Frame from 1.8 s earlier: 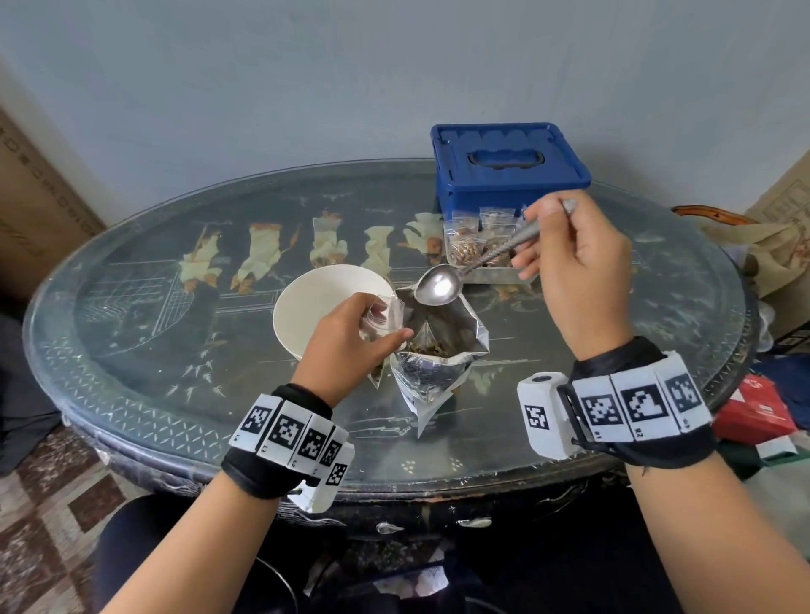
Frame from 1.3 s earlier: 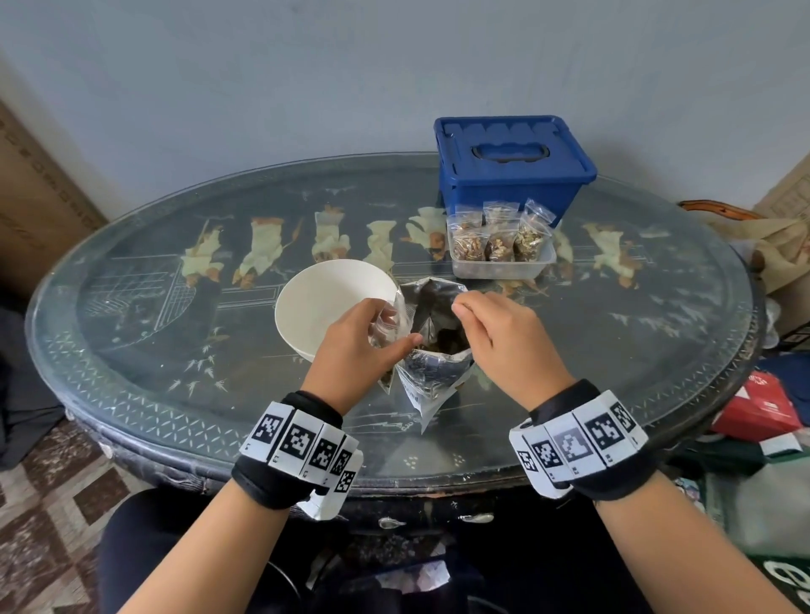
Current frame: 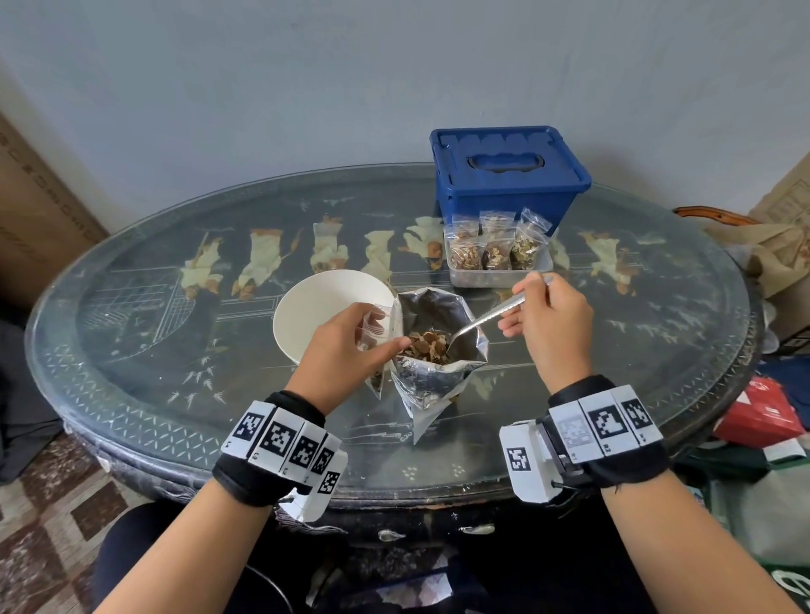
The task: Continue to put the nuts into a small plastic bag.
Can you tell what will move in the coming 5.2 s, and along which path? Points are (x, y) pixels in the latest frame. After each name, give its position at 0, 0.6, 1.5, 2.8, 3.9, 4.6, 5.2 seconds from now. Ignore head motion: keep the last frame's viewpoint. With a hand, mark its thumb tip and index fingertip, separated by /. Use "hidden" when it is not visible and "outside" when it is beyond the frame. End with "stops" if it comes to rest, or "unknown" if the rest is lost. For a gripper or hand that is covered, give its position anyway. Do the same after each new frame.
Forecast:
metal spoon: (482, 319) (506, 300) (500, 286) (417, 264) (441, 326) (461, 330) (486, 313)
small clear plastic bag: (375, 344) (389, 322) (419, 322) (388, 325) (380, 338) (380, 336) (376, 323)
left hand: (406, 337)/(382, 316) (413, 327)/(397, 293) (438, 336)/(426, 297) (417, 324)/(391, 296) (409, 336)/(388, 319) (410, 337)/(389, 318) (406, 323)/(383, 304)
right hand: (534, 276)/(515, 294) (584, 250)/(558, 269) (564, 244)/(539, 260) (435, 198)/(429, 223) (450, 307)/(440, 306) (480, 292)/(473, 317) (550, 273)/(529, 287)

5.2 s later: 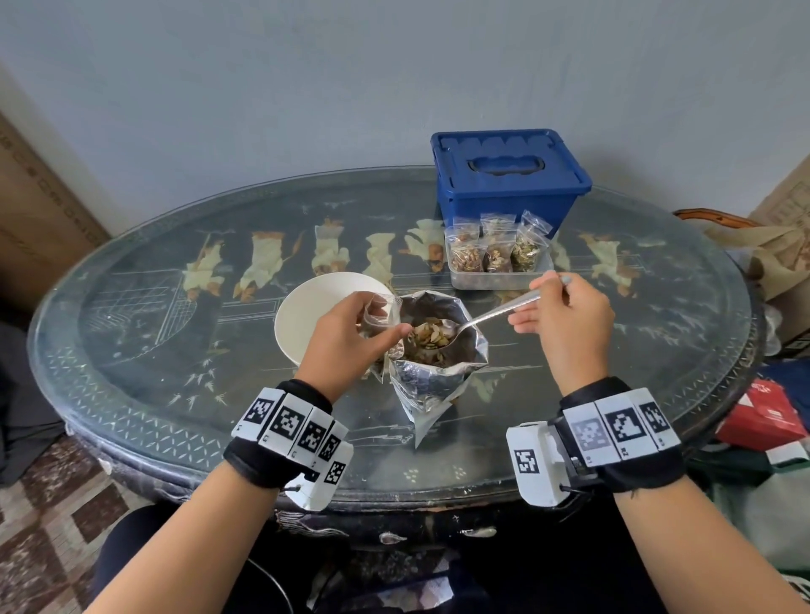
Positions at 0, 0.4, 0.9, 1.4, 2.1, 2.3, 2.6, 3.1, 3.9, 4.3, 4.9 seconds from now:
metal spoon: (487, 315) (517, 288) (493, 284) (476, 274) (434, 253) (430, 262) (457, 249) (468, 308) (462, 321) (489, 311) (476, 270)
small clear plastic bag: (377, 325) (397, 324) (409, 320) (409, 320) (381, 327) (382, 327) (378, 330) (379, 340) (380, 339) (374, 330) (397, 319)
left hand: (407, 325)/(385, 306) (421, 332)/(399, 300) (431, 333)/(411, 304) (433, 333)/(411, 297) (413, 323)/(388, 308) (413, 322)/(391, 308) (409, 327)/(385, 313) (406, 334)/(385, 318) (409, 337)/(388, 321) (404, 327)/(382, 311) (424, 331)/(401, 306)
right hand: (551, 275)/(530, 289) (595, 240)/(569, 258) (561, 230)/(537, 252) (525, 215)/(506, 240) (481, 188)/(462, 208) (471, 198)/(454, 216) (515, 190)/(490, 203) (504, 251)/(492, 269) (488, 285)/(472, 302) (552, 267)/(531, 283) (539, 207)/(517, 232)

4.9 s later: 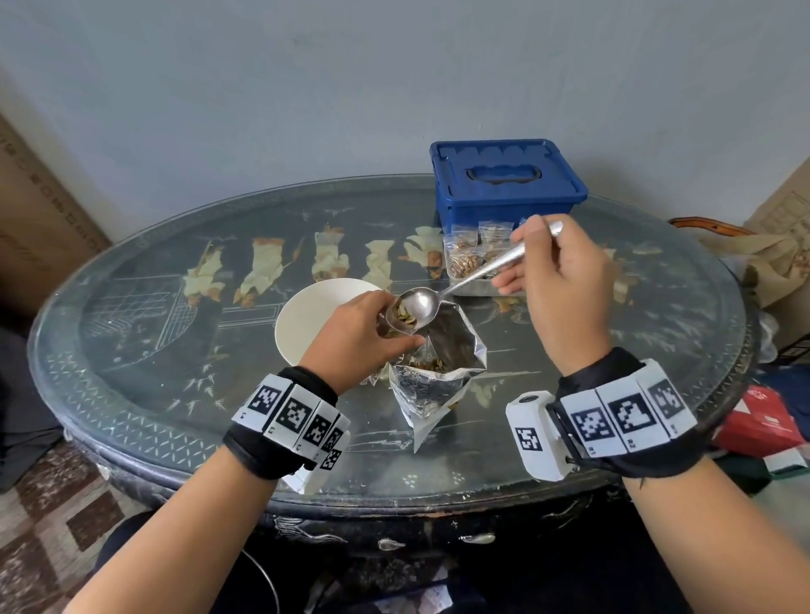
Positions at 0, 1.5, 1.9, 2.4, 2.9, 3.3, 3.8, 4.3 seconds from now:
metal spoon: (473, 276) hidden hidden (462, 327) stops
small clear plastic bag: (396, 324) (372, 296) (411, 237) (459, 215) (528, 195) (529, 246) (523, 259) (523, 261)
left hand: (422, 336)/(400, 311) (402, 288)/(380, 269) (435, 196)/(416, 210) (436, 164)/(448, 171) (520, 163)/(515, 169) (522, 220)/(516, 225) (514, 252)/(510, 253) (432, 230)/(425, 234)
right hand: (534, 215)/(513, 240) (462, 280)/(464, 259) (412, 276)/(417, 251) (479, 176)/(468, 166) (550, 175)/(540, 172) (543, 232)/(536, 232) (540, 253)/(540, 247) (508, 285)/(508, 272)

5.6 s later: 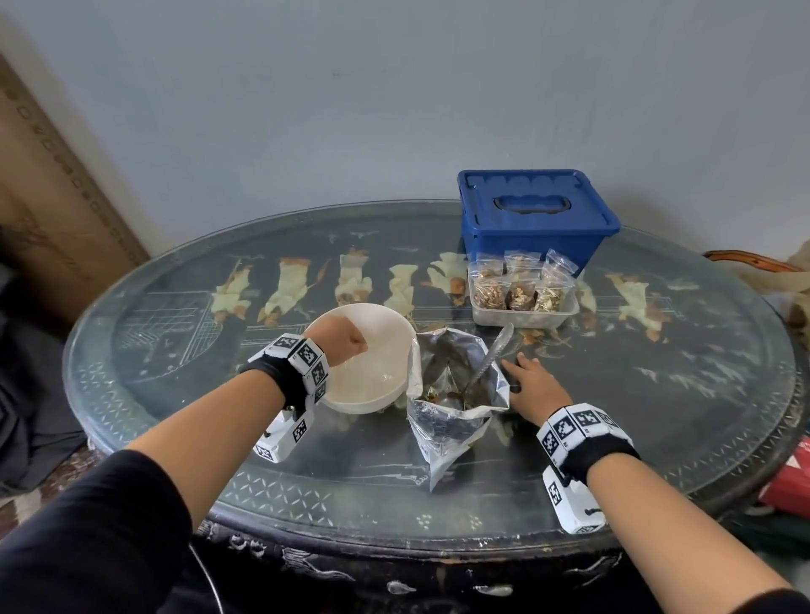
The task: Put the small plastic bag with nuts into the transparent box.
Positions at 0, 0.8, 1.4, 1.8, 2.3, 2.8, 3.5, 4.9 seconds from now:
metal spoon: (482, 368) (482, 368) (482, 368) (482, 368) (482, 368) (482, 368) (482, 368) (468, 379)
small clear plastic bag: hidden (402, 272) (400, 290) (410, 329) (413, 343) (414, 355) (406, 380) (407, 377)
left hand: (365, 340)/(362, 347) (368, 264)/(374, 261) (373, 273)/(389, 250) (439, 361)/(408, 281) (436, 377)/(406, 302) (434, 377)/(406, 333) (430, 390)/(424, 349) (431, 394)/(411, 352)
right hand: (494, 387)/(503, 355) (477, 257)/(475, 235) (428, 305)/(421, 302) (434, 331)/(434, 335) (433, 348)/(429, 348) (440, 347)/(434, 349) (415, 372)/(411, 365) (475, 368)/(468, 372)

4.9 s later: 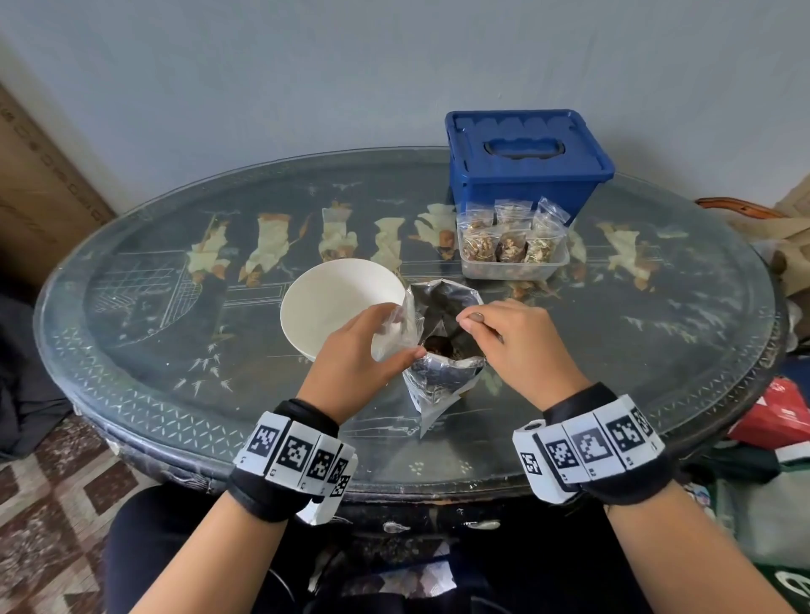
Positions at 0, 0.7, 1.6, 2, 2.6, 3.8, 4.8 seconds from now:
metal spoon: (458, 332) (474, 326) (501, 303) (527, 281) (517, 294) (457, 259) (454, 330)
small clear plastic bag: (396, 332) (392, 337) (387, 317) (410, 314) (429, 318) (420, 305) (391, 336)
left hand: (421, 349)/(400, 307) (417, 354)/(400, 317) (410, 332)/(391, 288) (431, 331)/(413, 283) (447, 342)/(422, 307) (440, 322)/(421, 291) (417, 345)/(399, 320)
right hand: (466, 321)/(459, 326) (487, 291)/(478, 313) (560, 260)/(538, 275) (599, 246)/(575, 258) (573, 260)/(553, 273) (485, 197)/(474, 220) (458, 314)/(450, 316)

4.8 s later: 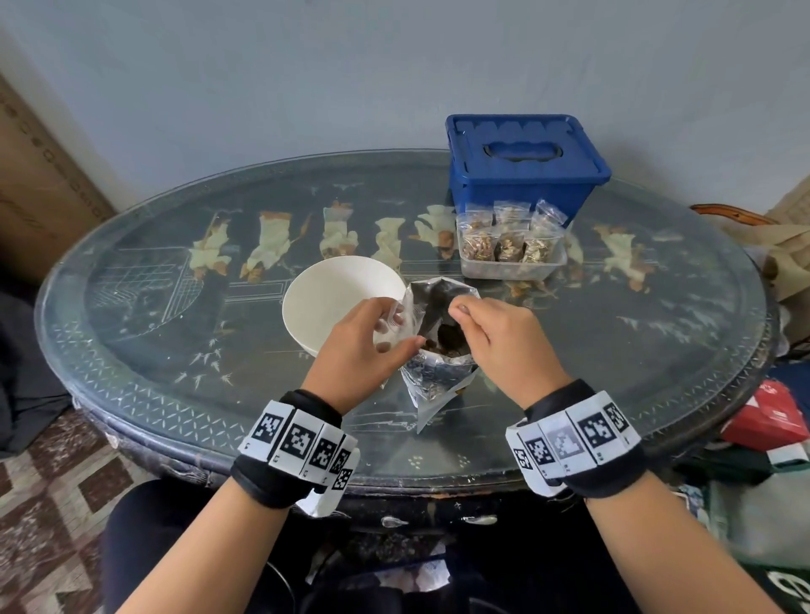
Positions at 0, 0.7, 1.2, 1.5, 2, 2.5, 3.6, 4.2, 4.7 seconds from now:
metal spoon: (454, 324) (465, 326) (496, 306) (508, 298) (533, 274) (515, 281) (447, 256) (474, 293) (456, 320)
small clear plastic bag: (392, 329) (395, 329) (385, 319) (390, 313) (413, 306) (423, 307) (396, 310) (382, 328) (386, 330)
left hand: (418, 338)/(400, 314) (420, 338)/(402, 312) (410, 324)/(392, 291) (413, 326)/(395, 286) (431, 319)/(417, 286) (444, 328)/(426, 295) (417, 325)/(396, 293) (411, 332)/(392, 309) (411, 333)/(395, 308)
right hand: (459, 308)/(451, 311) (481, 281)/(480, 306) (543, 265)/(524, 281) (565, 261)/(542, 272) (601, 233)/(578, 247) (575, 245)/(552, 257) (478, 201)/(460, 217) (497, 258)/(490, 274) (455, 302)/(456, 322)

